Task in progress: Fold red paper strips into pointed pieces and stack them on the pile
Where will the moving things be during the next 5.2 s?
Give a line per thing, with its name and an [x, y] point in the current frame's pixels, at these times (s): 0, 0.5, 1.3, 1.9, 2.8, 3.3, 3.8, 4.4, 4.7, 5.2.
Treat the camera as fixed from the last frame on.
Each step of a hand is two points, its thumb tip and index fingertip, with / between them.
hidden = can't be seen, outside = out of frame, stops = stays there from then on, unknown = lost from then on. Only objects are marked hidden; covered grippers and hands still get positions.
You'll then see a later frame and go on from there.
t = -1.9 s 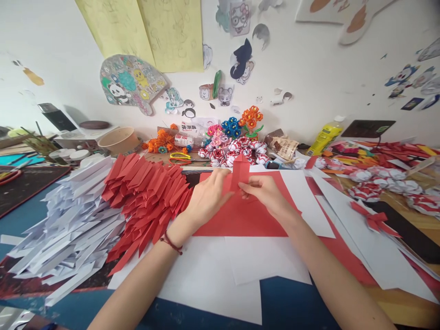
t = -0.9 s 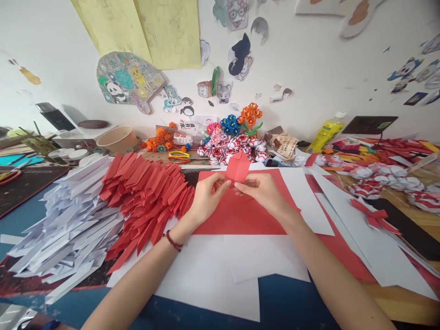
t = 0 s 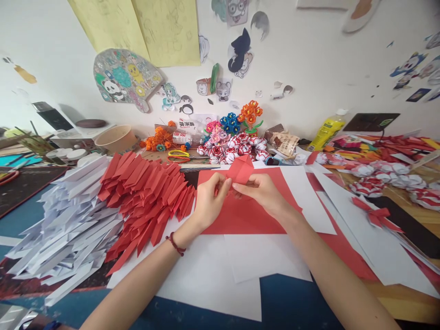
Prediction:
small folded red paper piece: [240, 171] [240, 170] [240, 171] [240, 183] [236, 195] [235, 196] [235, 199] stops
left hand: [231, 181]/[226, 190] [229, 179]/[229, 187] [230, 182]/[227, 196] [227, 183]/[223, 196] [227, 201]/[224, 198] [225, 197]/[227, 195] [223, 194]/[230, 194] [225, 199]/[227, 201] [227, 201]/[225, 203] [227, 203]/[224, 206]
right hand: [235, 185]/[232, 186] [236, 184]/[233, 185] [235, 185]/[233, 187] [250, 171]/[246, 176] [247, 202]/[247, 198] [245, 197]/[246, 197] [247, 195]/[240, 195] [251, 194]/[246, 201] [250, 196]/[246, 202] [251, 199]/[247, 206]

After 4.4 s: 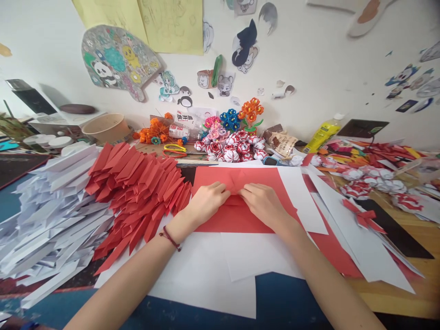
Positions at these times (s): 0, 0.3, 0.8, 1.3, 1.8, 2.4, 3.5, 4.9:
left hand: [223, 197]/[224, 199] [225, 199]/[222, 201] [225, 201]/[221, 204] [224, 200]/[223, 203] [226, 202]/[223, 204] [220, 203]/[229, 201] [232, 197]/[231, 201] [227, 203]/[223, 204]
right hand: [250, 193]/[244, 200] [249, 195]/[244, 201] [249, 198]/[244, 204] [248, 198]/[244, 205] [248, 199]/[244, 205] [251, 203]/[238, 194] [237, 199]/[240, 201] [247, 204]/[245, 206]

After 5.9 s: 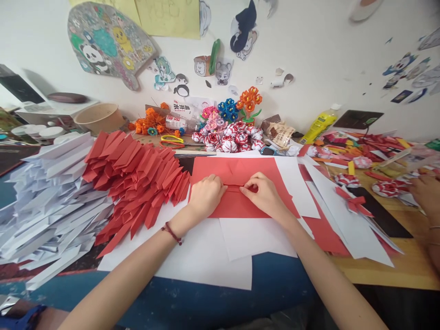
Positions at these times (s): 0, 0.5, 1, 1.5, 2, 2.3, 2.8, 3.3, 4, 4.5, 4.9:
left hand: [224, 186]/[218, 189] [224, 186]/[219, 186] [223, 186]/[238, 189] [214, 187]/[222, 193] [231, 181]/[228, 180] [233, 189]/[228, 186] [226, 189]/[226, 192] [230, 197]/[226, 197] [226, 191]/[224, 195] [220, 193]/[222, 197] [228, 196]/[220, 196]

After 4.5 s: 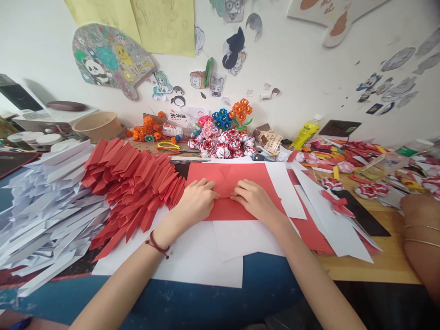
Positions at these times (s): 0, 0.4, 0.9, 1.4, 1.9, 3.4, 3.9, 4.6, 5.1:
small folded red paper piece: [225, 195] [226, 195] [227, 190] [226, 193] [229, 185] [228, 189] stops
left hand: [213, 197]/[215, 200] [221, 199]/[213, 200] [220, 191]/[216, 192] [224, 193]/[223, 196] [213, 189]/[219, 186] [147, 189]/[145, 196] [162, 186]/[158, 183] [169, 192]/[166, 199] [173, 193]/[170, 198]
right hand: [233, 195]/[237, 200] [233, 193]/[235, 198] [236, 191]/[233, 192] [232, 191]/[229, 196] [236, 183]/[235, 191] [238, 182]/[231, 190] [236, 185]/[231, 192] stops

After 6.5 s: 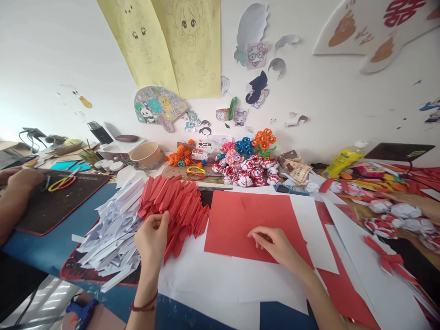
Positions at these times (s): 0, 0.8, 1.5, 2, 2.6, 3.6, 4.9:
small folded red paper piece: [247, 236] [248, 236] [243, 232] [243, 217] [250, 207] stops
left hand: [168, 212]/[166, 219] [222, 238]/[218, 230] [240, 267]/[235, 244] [225, 220]/[226, 227] [248, 206]/[249, 200] [246, 202]/[242, 212] [249, 206]/[249, 212]
right hand: [254, 234]/[250, 239] [255, 234]/[251, 240] [247, 223]/[247, 230] [248, 202]/[241, 212] [253, 199]/[246, 202] [254, 199]/[250, 203] [256, 198]/[253, 206]

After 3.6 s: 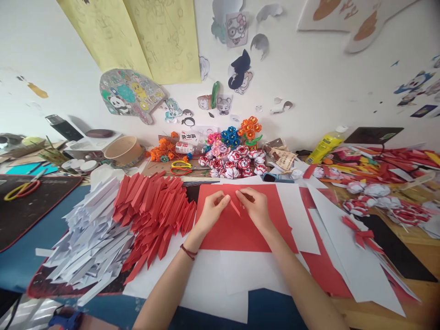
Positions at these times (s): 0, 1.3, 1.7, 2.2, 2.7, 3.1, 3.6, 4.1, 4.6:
small folded red paper piece: [233, 203] [234, 203] [234, 205] [234, 207] [234, 207] [235, 208] [236, 209] [235, 212] [233, 214]
left hand: [230, 196]/[228, 206] [234, 200]/[234, 206] [235, 200]/[233, 206] [235, 202]/[233, 211] [238, 206]/[229, 213] [239, 206]/[231, 213] [240, 207]/[230, 214] [229, 196]/[229, 199] [228, 196]/[226, 203]
right hand: [239, 192]/[236, 196] [240, 191]/[239, 199] [237, 194]/[236, 200] [238, 194]/[238, 202] [237, 194]/[236, 200] [238, 195]/[236, 200] [238, 195]/[237, 201] [235, 197]/[235, 205] [233, 199]/[235, 205]

